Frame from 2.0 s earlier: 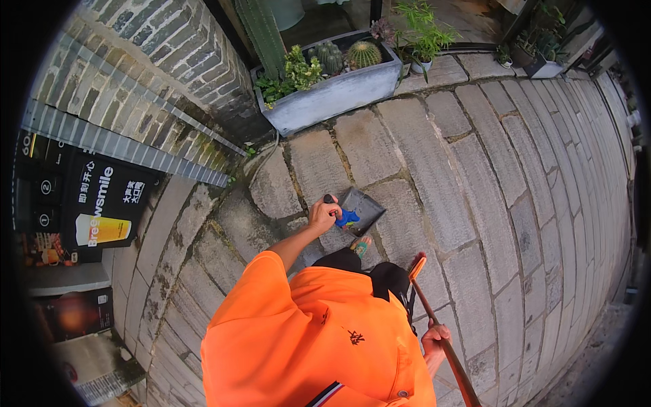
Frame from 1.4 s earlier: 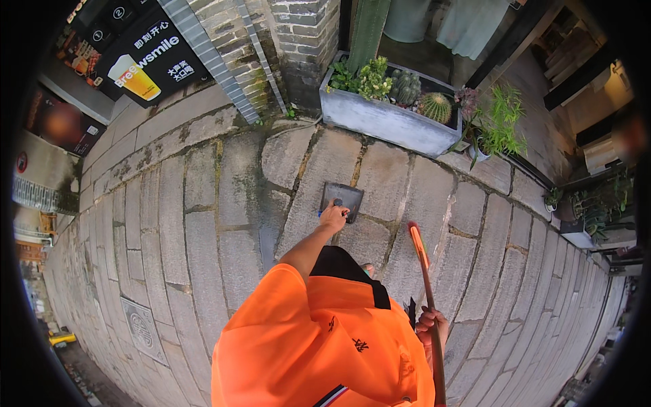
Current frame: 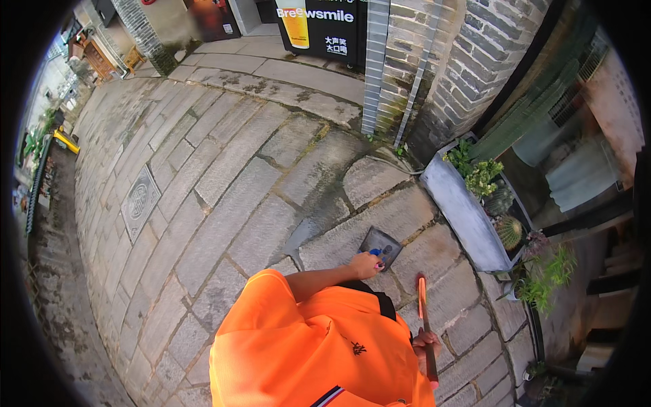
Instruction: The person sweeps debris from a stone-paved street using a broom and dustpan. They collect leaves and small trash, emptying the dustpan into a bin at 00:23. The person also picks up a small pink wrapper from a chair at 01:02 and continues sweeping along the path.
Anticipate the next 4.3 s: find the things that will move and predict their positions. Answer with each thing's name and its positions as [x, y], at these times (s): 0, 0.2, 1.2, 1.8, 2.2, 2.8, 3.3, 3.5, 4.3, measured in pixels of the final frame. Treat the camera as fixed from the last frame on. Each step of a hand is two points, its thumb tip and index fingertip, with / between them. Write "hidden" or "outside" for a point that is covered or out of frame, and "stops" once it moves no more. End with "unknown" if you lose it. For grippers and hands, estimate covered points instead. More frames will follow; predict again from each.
orange broom with long handle: [425, 321] [426, 323] [418, 344] [408, 354] [411, 349] [398, 359] outside outside hidden
gray long-handled dustpan with blue fitting: [379, 251] [383, 250] [390, 254] [391, 259] [391, 258] [394, 258] [405, 279] [419, 304] outside
left hand: [381, 268]/[377, 266] [380, 258]/[385, 252] [390, 249]/[388, 246] [389, 242]/[383, 239] [385, 245]/[380, 241] [385, 257]/[388, 251] [426, 271]/[427, 267] [447, 301]/[447, 297] outside
right hand: [432, 331]/[427, 330] [432, 336]/[426, 334] [415, 360]/[409, 353] [402, 364]/[398, 359] [402, 361]/[398, 359] [387, 371]/[387, 362] outside outside outside

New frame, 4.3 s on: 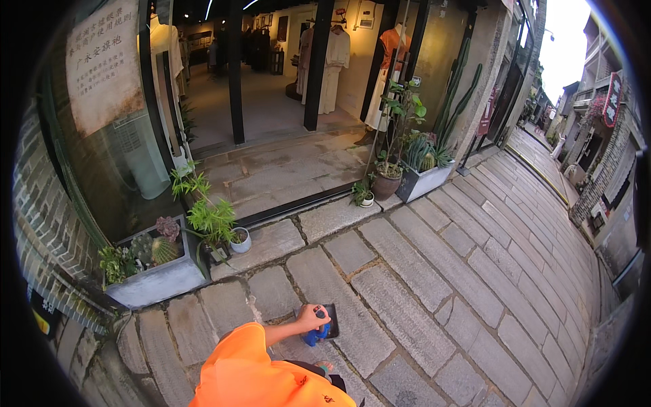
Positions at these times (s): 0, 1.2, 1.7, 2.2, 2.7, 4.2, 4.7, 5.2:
orange broom with long handle: hidden [491, 266] [495, 257] [528, 240] [529, 230] [559, 217] [565, 224] [575, 227]
gray long-handled dustpan with blue fitting: [320, 328] [426, 238] [464, 204] [485, 193] [502, 190] [542, 192] [556, 199] [566, 204]
left hand: [330, 319]/[326, 319] [437, 231]/[434, 232] [467, 202]/[465, 202] [484, 187]/[483, 187] [501, 185]/[500, 184] [541, 186]/[541, 186] [556, 193]/[555, 193] [565, 200]/[565, 199]
right hand: [417, 404]/outside [506, 285]/[504, 288] [510, 259]/[509, 261] [522, 237]/[522, 239] [531, 233]/[531, 230] [560, 219]/[560, 218] [566, 226]/[566, 225] [576, 230]/[576, 229]

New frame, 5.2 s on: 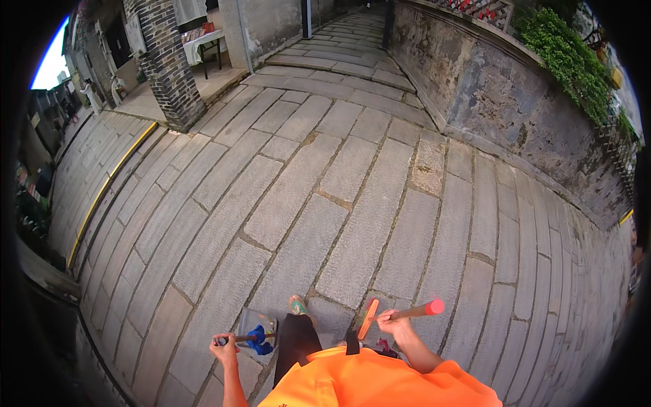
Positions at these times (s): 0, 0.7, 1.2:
orange broom with long handle: [387, 317] [336, 204] [337, 117]
gray long-handled dustpan with blue fitting: [255, 337] [229, 209] [227, 147]
left hand: [231, 334]/[229, 336] [218, 210]/[216, 211] [229, 142]/[228, 144]
right hand: [392, 306]/[394, 311] [340, 199]/[341, 197] [320, 129]/[320, 131]

